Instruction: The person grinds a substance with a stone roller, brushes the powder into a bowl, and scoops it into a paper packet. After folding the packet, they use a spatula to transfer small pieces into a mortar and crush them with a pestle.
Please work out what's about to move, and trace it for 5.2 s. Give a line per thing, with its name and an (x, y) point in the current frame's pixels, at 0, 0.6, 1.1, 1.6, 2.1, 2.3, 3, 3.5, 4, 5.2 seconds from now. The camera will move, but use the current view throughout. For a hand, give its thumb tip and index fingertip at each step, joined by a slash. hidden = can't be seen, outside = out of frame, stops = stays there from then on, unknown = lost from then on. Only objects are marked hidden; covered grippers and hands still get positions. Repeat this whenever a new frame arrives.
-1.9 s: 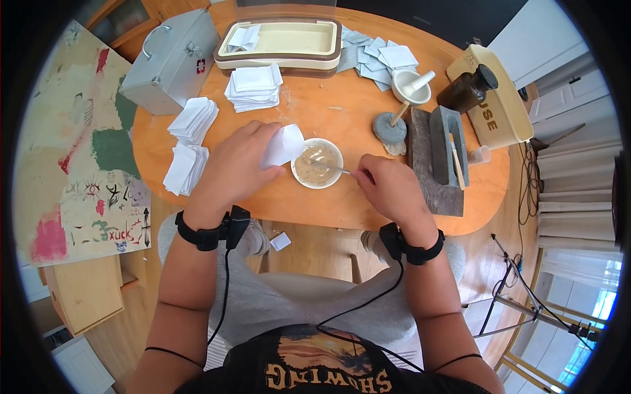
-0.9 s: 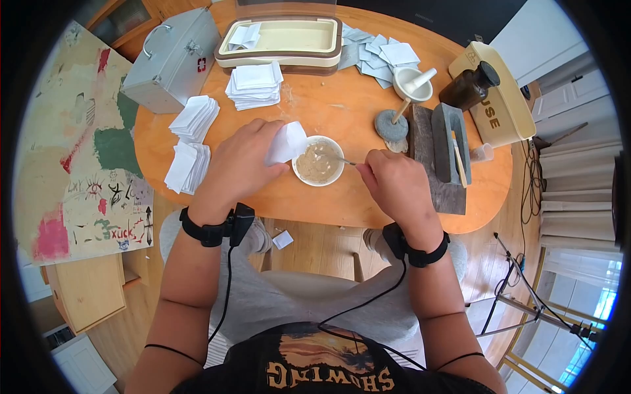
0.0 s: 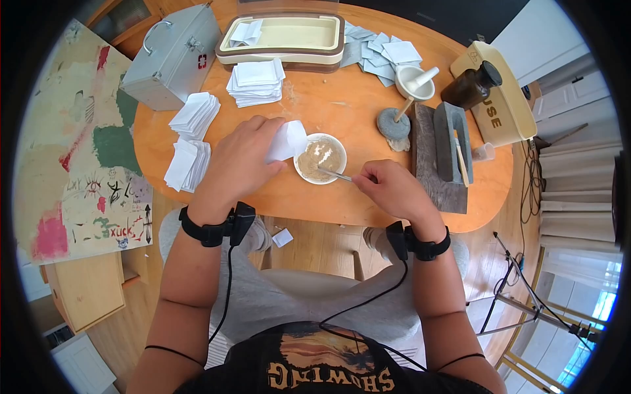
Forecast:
white paper packet: (288, 141) (289, 139) (311, 148) (308, 140) (305, 127) (298, 138) (293, 142) (300, 143) (301, 140) (288, 136)
thin metal spatula: (337, 175) (352, 163) (340, 156) (345, 141) (363, 153) (357, 171) (341, 170) (345, 153) (344, 144) (346, 169)
left hand: (276, 164)/(279, 122) (278, 162)/(281, 120) (299, 168)/(306, 127) (297, 162)/(301, 118) (305, 157)/(301, 108) (286, 159)/(295, 117) (278, 161)/(289, 123) (288, 164)/(295, 125) (292, 162)/(293, 121) (278, 159)/(279, 116)
right hand: (356, 180)/(369, 187) (370, 166)/(380, 178) (364, 165)/(377, 171) (373, 159)/(386, 161) (389, 161)/(398, 168) (380, 176)/(393, 182) (359, 172)/(370, 188) (369, 161)/(379, 176) (375, 159)/(386, 163) (365, 173)/(374, 182)

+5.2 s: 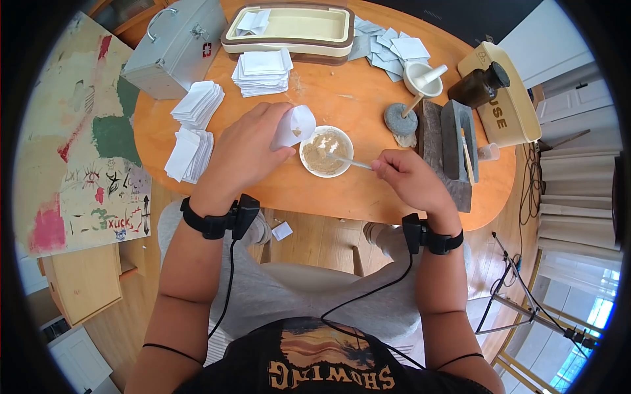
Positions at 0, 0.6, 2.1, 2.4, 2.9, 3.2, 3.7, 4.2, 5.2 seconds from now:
white paper packet: (295, 127) (317, 134) (295, 115) (295, 115) (296, 116) stops
thin metal spatula: (353, 163) (346, 140) (341, 158) (345, 161) (357, 151) (348, 154) (353, 154) (358, 153) (345, 164)
left hand: (284, 151)/(286, 107) (304, 154)/(311, 113) (293, 141)/(290, 97) (293, 143)/(291, 95) (292, 143)/(289, 96) (295, 141)/(291, 98) (295, 141)/(292, 99) (294, 142)/(292, 98) (287, 146)/(286, 99)
right hand: (372, 167)/(381, 177) (369, 155)/(382, 157) (363, 167)/(373, 171) (368, 169)/(379, 172) (375, 160)/(387, 164) (373, 162)/(386, 165) unknown

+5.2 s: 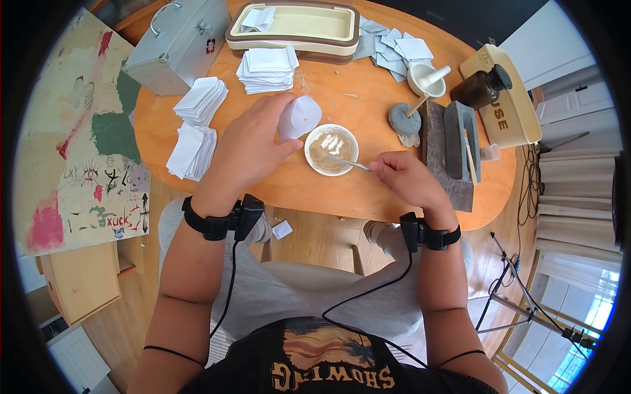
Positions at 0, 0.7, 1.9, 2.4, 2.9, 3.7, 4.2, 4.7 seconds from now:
white paper packet: (300, 117) (317, 132) (295, 116) (295, 118) (298, 121) (306, 127) (318, 118) (330, 129)
thin metal spatula: (350, 163) (358, 141) (365, 151) (341, 162) (368, 148) (358, 136) (358, 153) (355, 163)
left hand: (293, 143)/(292, 97) (307, 154)/(310, 113) (294, 140)/(288, 98) (293, 142)/(287, 100) (293, 145)/(287, 103) (301, 151)/(296, 111) (330, 146)/(315, 103) (342, 160)/(325, 120)
right hand: (370, 167)/(379, 181) (381, 154)/(393, 164) (382, 161)/(394, 164) (359, 169)/(371, 185) (389, 158)/(395, 174) (384, 154)/(397, 161) (381, 163)/(389, 171) (374, 158)/(385, 167)

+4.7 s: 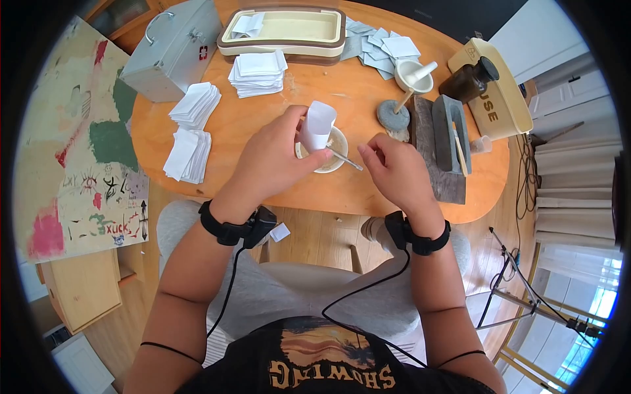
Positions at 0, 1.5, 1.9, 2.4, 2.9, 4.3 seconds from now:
white paper packet: (317, 126) (342, 155) (344, 143) (344, 143) (345, 142) (349, 143)
left hand: (330, 155)/(313, 118) (327, 135)/(330, 126) (326, 133)/(325, 136) (328, 131)/(327, 130) (324, 132)/(329, 125) (325, 135)/(339, 123)
right hand: (362, 153)/(374, 161) (355, 145)/(351, 140) (363, 132)/(363, 122) (358, 137)/(357, 137) (358, 137)/(352, 133) (366, 135)/(358, 127)

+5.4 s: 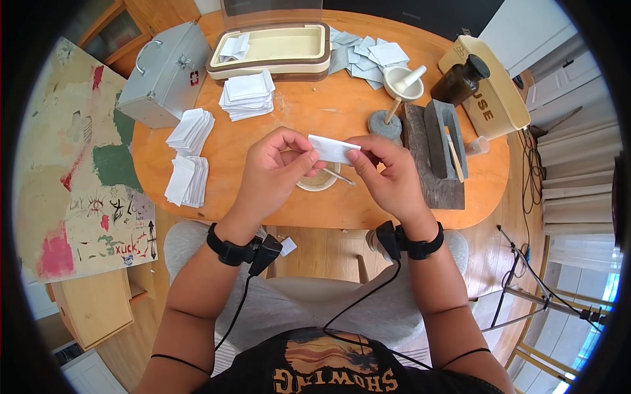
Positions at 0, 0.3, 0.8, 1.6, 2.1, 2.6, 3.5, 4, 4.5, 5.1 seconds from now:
white paper packet: (333, 151) (330, 152) (333, 170) (333, 184) (336, 188) (238, 37) (240, 48) (238, 49) (232, 49) (231, 49)
left hand: (312, 153)/(309, 148) (312, 153)/(305, 141) (326, 166)/(322, 164) (324, 177)/(320, 177) (328, 178)/(323, 174) (228, 30)/(226, 36) (235, 46)/(228, 46) (233, 44)/(230, 37) (229, 46)/(225, 46) (228, 45)/(221, 45)
right hand: (347, 154)/(343, 144) (346, 157)/(337, 140) (344, 164)/(343, 160) (345, 172)/(349, 169) (348, 176)/(351, 173) (386, 159)/(392, 157) (397, 158)/(407, 161) stops

